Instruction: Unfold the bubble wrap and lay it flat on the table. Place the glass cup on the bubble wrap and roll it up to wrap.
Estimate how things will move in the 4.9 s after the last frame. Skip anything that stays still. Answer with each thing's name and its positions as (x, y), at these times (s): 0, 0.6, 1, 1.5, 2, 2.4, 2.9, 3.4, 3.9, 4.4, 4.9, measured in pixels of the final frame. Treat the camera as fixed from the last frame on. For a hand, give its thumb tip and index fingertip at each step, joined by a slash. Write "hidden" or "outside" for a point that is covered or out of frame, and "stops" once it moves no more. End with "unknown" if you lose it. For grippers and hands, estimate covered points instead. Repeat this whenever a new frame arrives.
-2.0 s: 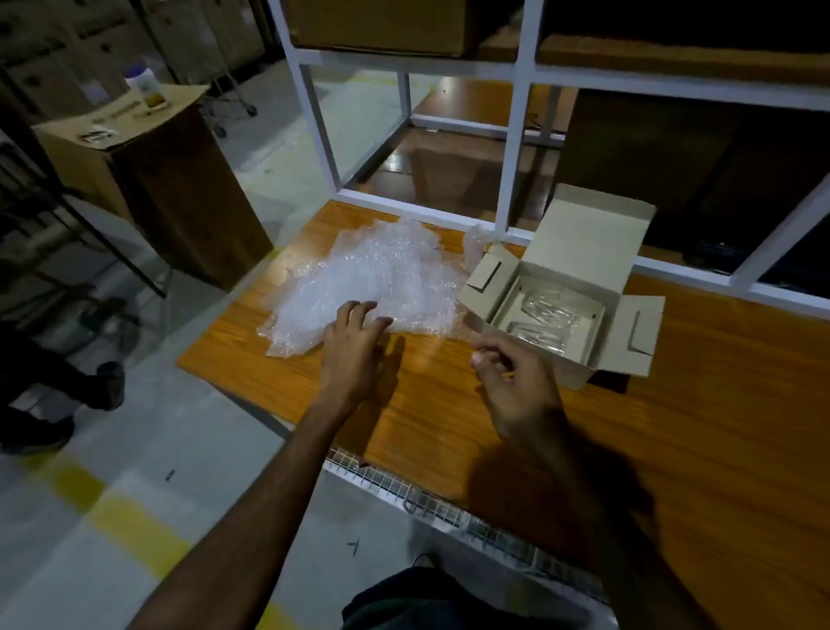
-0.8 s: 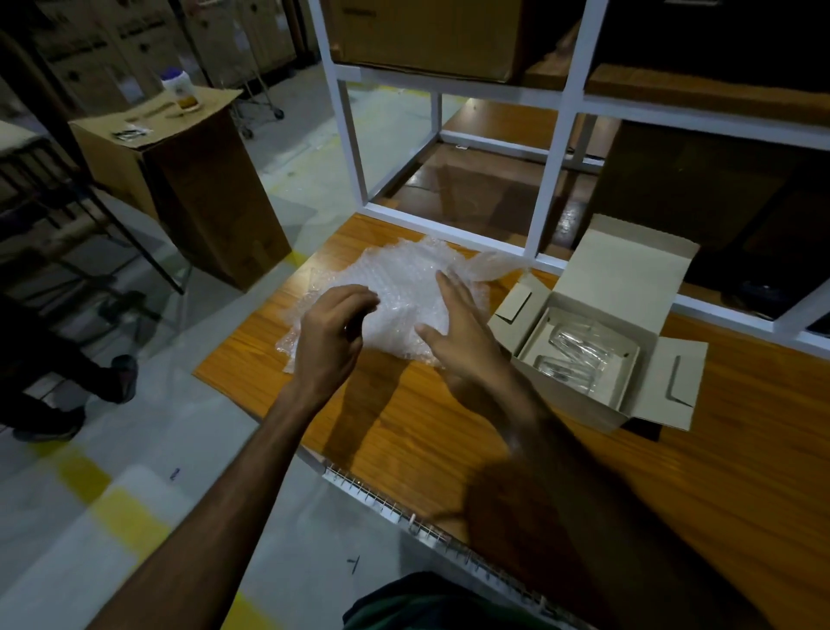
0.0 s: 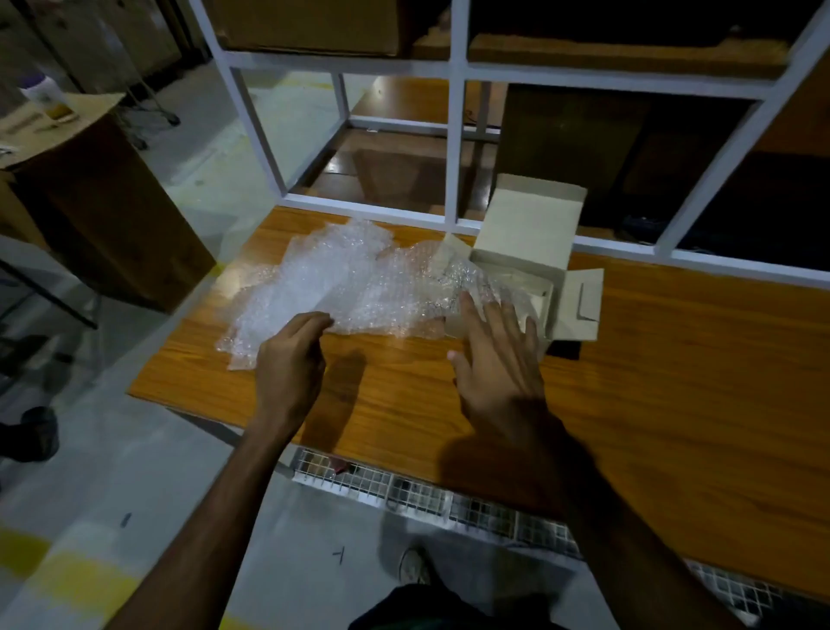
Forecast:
bubble wrap sheet: (409, 292) (500, 399) (530, 429) (538, 427) (535, 425) (540, 417) (527, 423) (524, 423) (523, 422) (508, 426) (508, 426)
left hand: (310, 342)/(325, 321) (405, 464)/(419, 462) (482, 481)/(464, 459) (453, 455)/(435, 447) (560, 449)/(551, 425) (566, 457)/(544, 411) (546, 436)/(524, 396) (466, 414)/(429, 374) (450, 420)/(414, 381) (424, 424)/(410, 412) (416, 418)/(410, 408)
right hand: (450, 346)/(471, 283) (583, 494)/(600, 433) (636, 526)/(667, 467) (663, 502)/(671, 477) (702, 409)/(712, 420) (716, 412)/(696, 393) (560, 428)/(555, 394) (632, 418)/(647, 383) (656, 417)/(669, 384) (589, 323)/(581, 320) (516, 316)/(523, 317)

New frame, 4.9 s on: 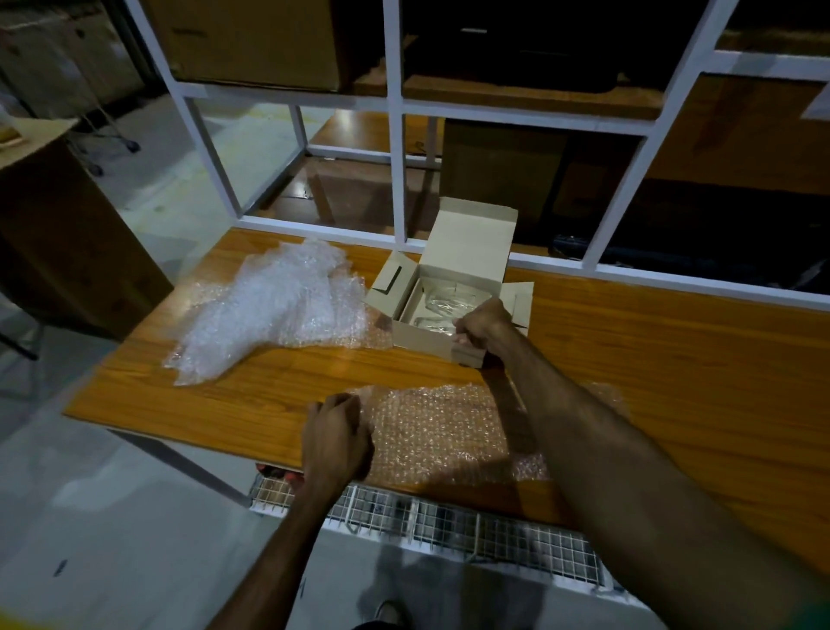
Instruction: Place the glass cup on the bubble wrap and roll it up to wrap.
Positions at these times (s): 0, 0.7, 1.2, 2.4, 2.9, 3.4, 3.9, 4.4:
bubble wrap sheet: (454, 434) (454, 434) (471, 438) (492, 422) (502, 424) (503, 422) (517, 423) (515, 420)
clear glass cup: (436, 325) (443, 325) (417, 388) (375, 427) (376, 425) (370, 418) (399, 412) (417, 411)
left hand: (364, 425)/(358, 415) (356, 416)/(340, 415) (331, 419)/(335, 431) (349, 427)/(352, 445) (354, 441)/(371, 427) (392, 424)/(360, 428) (423, 425)/(396, 421) (427, 439)/(431, 437)
right hand: (456, 324)/(464, 325) (466, 314)/(461, 309) (424, 352)/(417, 360) (374, 398)/(365, 400) (377, 396)/(370, 396) (383, 397)/(375, 400) (424, 395)/(415, 396) (464, 427)/(437, 419)

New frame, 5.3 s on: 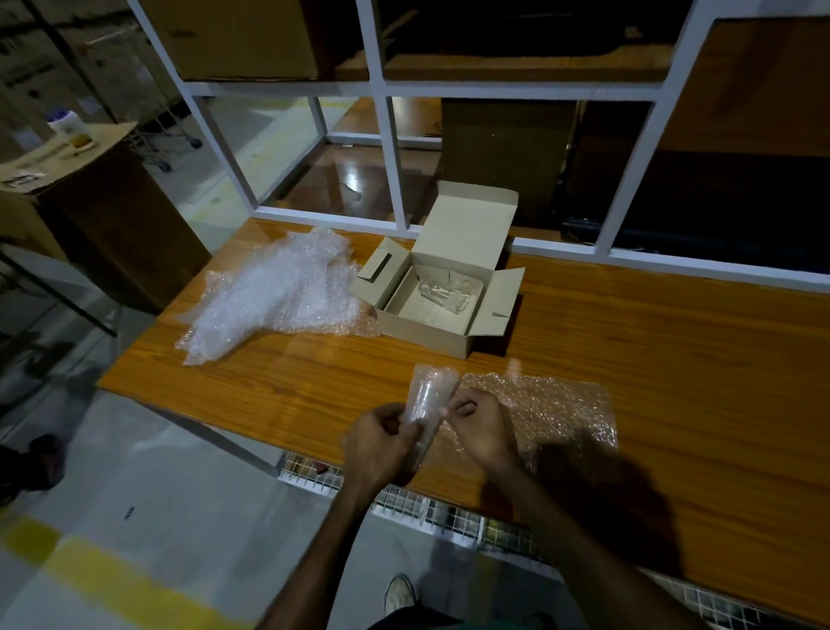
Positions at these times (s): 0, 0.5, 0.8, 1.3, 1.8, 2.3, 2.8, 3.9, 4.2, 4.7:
bubble wrap sheet: (519, 413) (529, 402) (524, 400) (526, 402) (521, 398) (516, 412) (526, 404) (534, 378) (537, 390) (535, 399)
clear glass cup: (428, 409) (463, 418) (467, 421) (493, 421) (503, 412) (511, 416) (520, 418) (524, 403) (531, 406) (533, 406)
left hand: (425, 418)/(415, 417) (458, 428)/(452, 425) (451, 422)/(450, 411) (510, 440)/(484, 445) (511, 418)/(512, 423) (517, 415)/(524, 421) (520, 420)/(531, 423) (524, 412)/(528, 369) (532, 416)/(534, 368) (528, 412)/(528, 373)
right hand: (439, 410)/(445, 413) (456, 402)/(474, 434) (462, 410)/(484, 430) (510, 436)/(522, 449) (519, 420)/(513, 438) (539, 419)/(535, 400) (545, 411)/(544, 376) (525, 381)/(535, 376) (535, 358)/(547, 363) (559, 378)/(541, 361)

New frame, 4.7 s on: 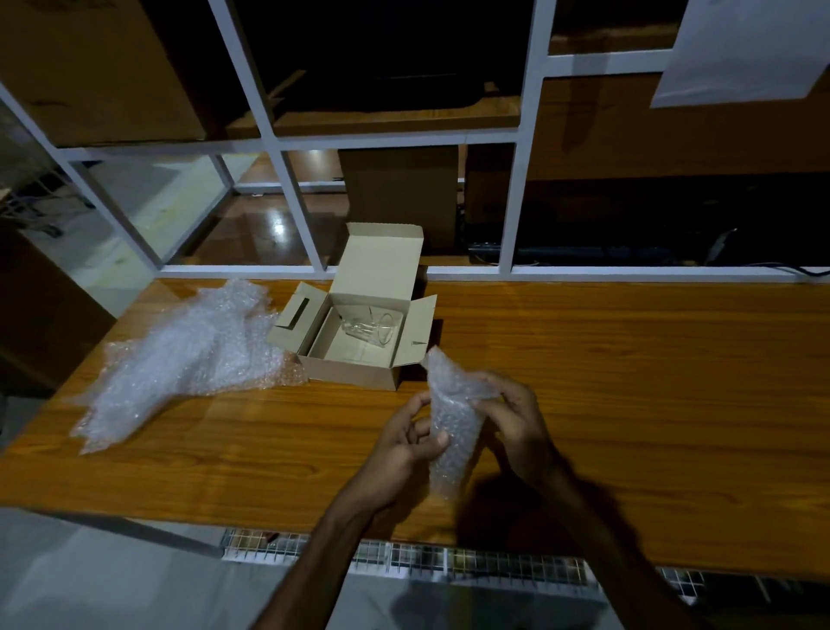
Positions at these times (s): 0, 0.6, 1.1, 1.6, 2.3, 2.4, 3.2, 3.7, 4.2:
bubble wrap sheet: (454, 418) (450, 427) (452, 431) (427, 419) (429, 424) (428, 423) (427, 413) (432, 379) (427, 370)
clear glass cup: (453, 426) (450, 427) (452, 431) (427, 416) (429, 421) (428, 421) (427, 413) (432, 379) (427, 370)
left hand: (449, 433)/(446, 394) (447, 431)/(442, 389) (444, 438)/(449, 391) (421, 416)/(423, 366) (427, 415)/(436, 378) (424, 413)/(434, 375) (426, 394)/(431, 363) (421, 413)/(415, 389) (395, 397)/(395, 387)
right hand: (470, 395)/(453, 381) (461, 401)/(457, 373) (454, 408)/(454, 390) (431, 417)/(414, 369) (423, 412)/(424, 399) (421, 409)/(422, 393) (441, 384)/(429, 380) (456, 364)/(451, 354) (452, 357)/(456, 337)

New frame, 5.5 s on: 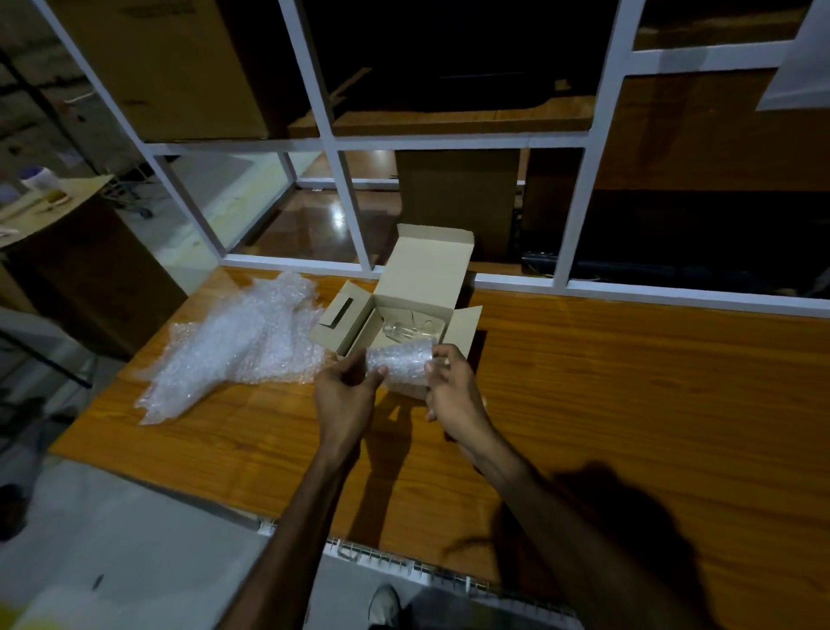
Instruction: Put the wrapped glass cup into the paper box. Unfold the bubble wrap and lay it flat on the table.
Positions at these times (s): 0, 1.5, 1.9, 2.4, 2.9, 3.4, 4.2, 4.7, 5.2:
bubble wrap sheet: hidden hidden hidden hidden (224, 338) (224, 338) (223, 337) (226, 321) (270, 290)
left hand: (386, 367)/(366, 348) (375, 380)/(371, 363) (376, 377)/(370, 365) (376, 375)/(372, 363) (321, 372)/(326, 366) (227, 396)/(230, 369) (201, 341)/(209, 337) (193, 358)/(205, 326) (191, 322)/(195, 297)
right hand: (432, 363)/(429, 348) (399, 364)/(401, 357) (400, 378)/(407, 347) (405, 376)/(407, 348) (374, 380)/(367, 378) (284, 393)/(278, 382) (221, 374)/(235, 319) (205, 369)/(221, 307) (315, 348)/(332, 283)

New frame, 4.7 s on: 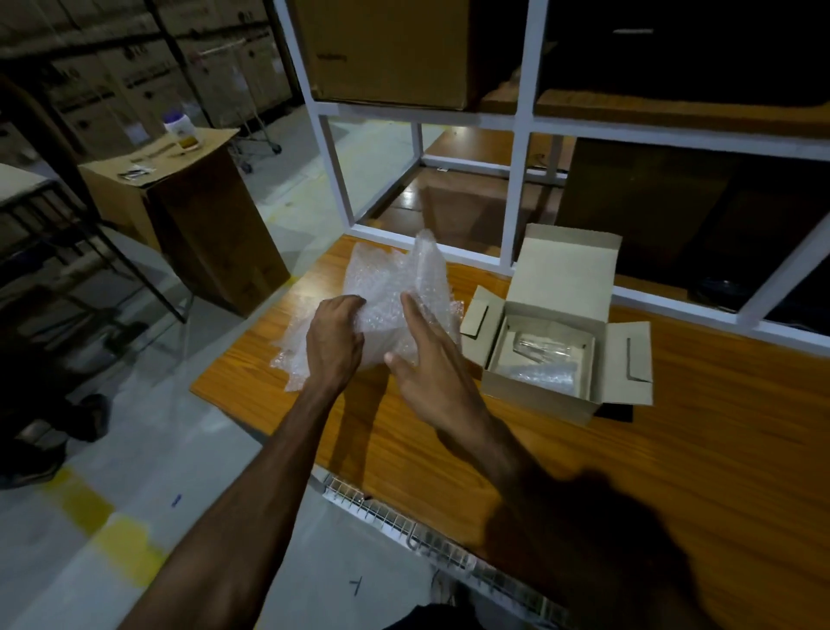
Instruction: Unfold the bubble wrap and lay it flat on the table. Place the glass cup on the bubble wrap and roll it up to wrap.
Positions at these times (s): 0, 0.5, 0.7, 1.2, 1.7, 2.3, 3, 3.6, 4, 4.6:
bubble wrap sheet: (396, 301) (468, 280) (514, 308) (612, 446) (613, 547) (614, 549) (604, 531) (577, 517) stops
left hand: (347, 331)/(362, 301) (365, 297)/(374, 272) (377, 319)/(387, 303) (433, 440)/(453, 420) (428, 524)/(453, 487) (577, 537)/(567, 513) (535, 488)/(506, 428) (495, 468)/(462, 425) (461, 484)/(444, 462) (449, 480)/(427, 488)
right hand: (384, 353)/(408, 289) (522, 357)/(561, 289) (575, 397)/(630, 328) (691, 514)/(763, 462) outside/(772, 623) outside/(734, 629) (710, 558)/(746, 515) (727, 510)/(745, 485) (585, 350)/(585, 347) (555, 346)/(556, 340)

